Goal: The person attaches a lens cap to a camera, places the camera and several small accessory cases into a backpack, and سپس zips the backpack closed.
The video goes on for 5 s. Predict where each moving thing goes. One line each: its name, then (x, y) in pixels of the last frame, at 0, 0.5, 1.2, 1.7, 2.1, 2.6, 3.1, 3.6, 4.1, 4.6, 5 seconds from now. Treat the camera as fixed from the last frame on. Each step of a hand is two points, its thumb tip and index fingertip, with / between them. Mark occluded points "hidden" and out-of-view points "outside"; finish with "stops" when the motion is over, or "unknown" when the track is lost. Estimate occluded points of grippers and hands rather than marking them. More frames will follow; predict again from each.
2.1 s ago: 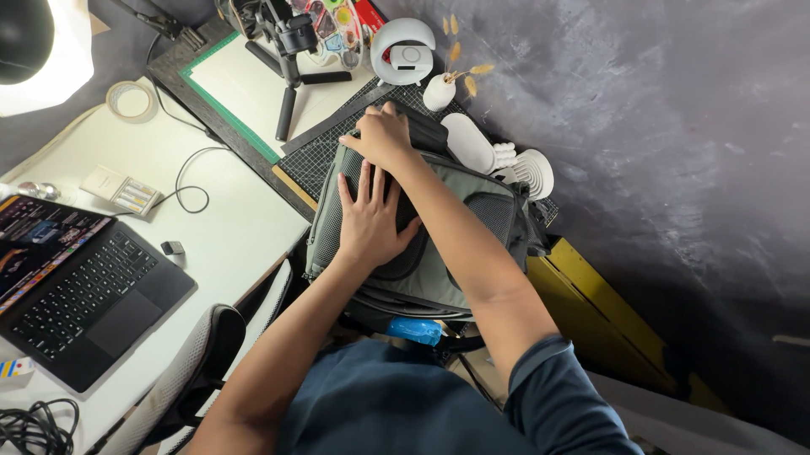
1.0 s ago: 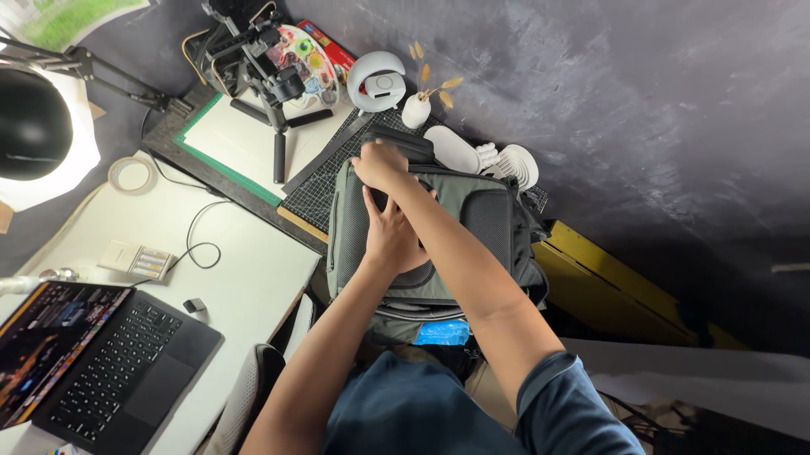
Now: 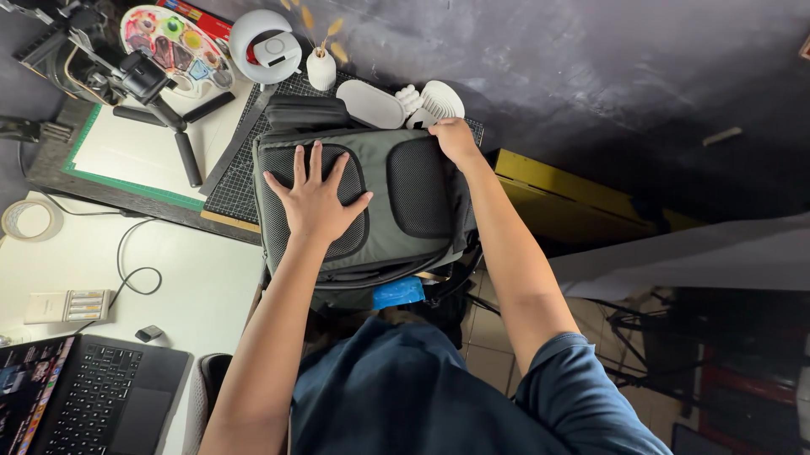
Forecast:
gray-green backpack: (367, 209) (368, 213) (360, 206) (355, 217) (352, 214) (350, 211) (352, 206) (360, 208) (364, 213) stops
left hand: (370, 197)/(344, 157) (365, 191)/(339, 155) (319, 243)/(302, 173) (316, 243)/(326, 179) (319, 249)/(321, 177) (317, 262)/(321, 175) (313, 268)/(321, 174) (313, 268)/(324, 182) (305, 308)/(322, 202) (302, 301)/(323, 202) (393, 278)/(402, 198)
right hand: (432, 129)/(434, 134) (444, 138)/(448, 147) (278, 288)/(277, 283) (262, 293)/(247, 275) (266, 295)/(263, 290) (290, 280)/(305, 283) (304, 279)/(315, 270) (310, 284)/(321, 269) (307, 286)/(321, 291) (377, 271)/(384, 274) (449, 246)/(457, 249)

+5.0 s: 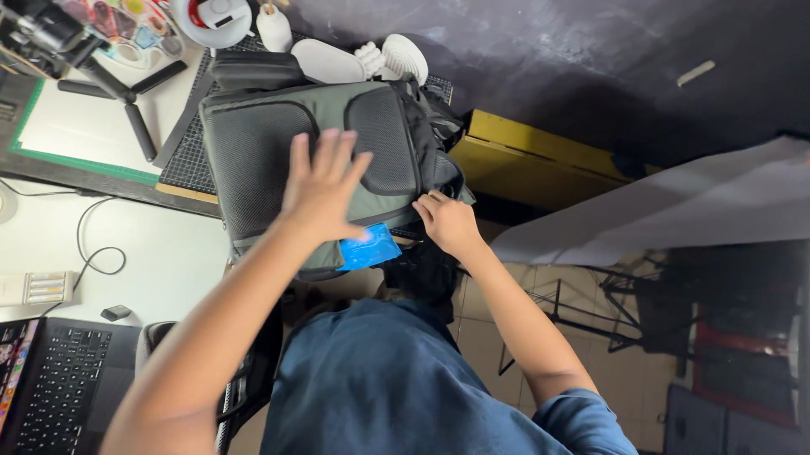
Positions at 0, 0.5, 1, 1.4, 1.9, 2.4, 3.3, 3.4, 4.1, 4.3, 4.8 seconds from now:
gray-green backpack: (329, 171) (331, 163) (327, 162) (328, 159) (318, 173) (310, 173) (311, 175) (314, 180) (331, 172) (325, 166) (313, 169)
left hand: (358, 240)/(361, 155) (406, 222)/(405, 159) (410, 219)/(406, 173) (421, 156)/(410, 137) (375, 80)/(356, 82) (379, 110)/(364, 113) (384, 89)/(373, 89) (381, 90)/(370, 88) (330, 138)/(296, 103) (327, 140)/(290, 104) (241, 177)/(162, 187)
right hand: (416, 205)/(424, 208) (423, 162)/(435, 164) (392, 80)/(403, 82) (395, 87)/(400, 84) (396, 87)/(398, 93) (383, 90)/(383, 85) (381, 117)/(400, 113) (385, 118)/(404, 117) (408, 133)/(445, 147) (410, 127)/(417, 140) (391, 136)/(422, 158)

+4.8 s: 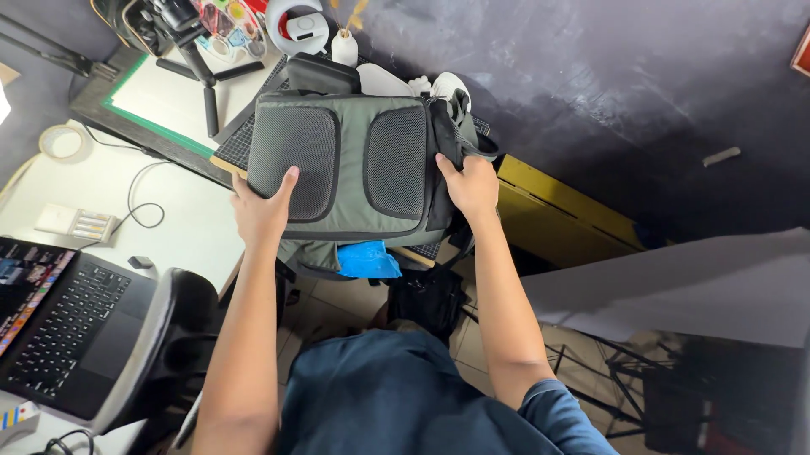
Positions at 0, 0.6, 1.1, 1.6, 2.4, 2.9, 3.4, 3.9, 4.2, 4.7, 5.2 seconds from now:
gray-green backpack: (361, 174) (364, 171) (473, 246) (518, 351) outside outside outside outside outside outside outside
left hand: (298, 169)/(232, 165) (264, 177)/(260, 192) (365, 217)/(355, 219) (435, 282)/(411, 276) outside/(513, 432) outside outside outside outside outside outside
right hand: (437, 158)/(462, 184) (403, 149)/(426, 171) (511, 246)/(532, 277) (567, 387)/(571, 414) outside outside outside outside outside outside outside

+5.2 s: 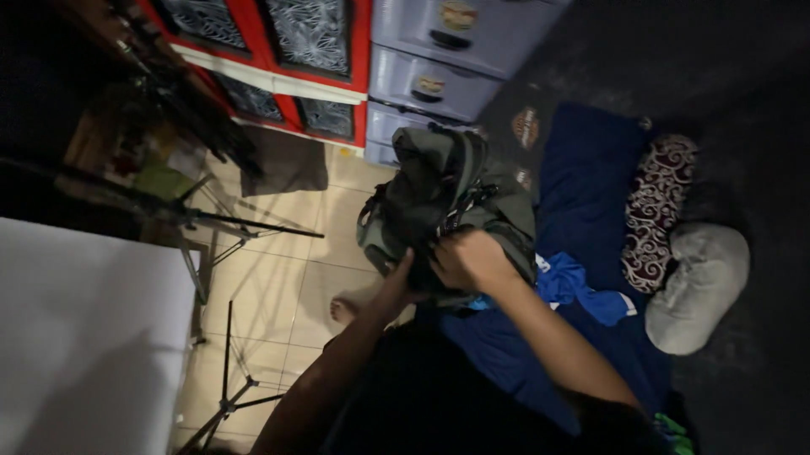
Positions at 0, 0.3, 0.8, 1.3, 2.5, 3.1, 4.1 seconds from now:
gray-green backpack: (440, 212) (417, 198) (396, 159) (395, 175) outside hidden hidden
left hand: (405, 256)/(416, 258) (420, 261)/(404, 230) (384, 192)/(384, 195) (395, 189)/(388, 195) unknown
right hand: (434, 264)/(444, 257) (429, 246)/(436, 242) (419, 195)/(423, 188) (416, 194)/(416, 194) unknown

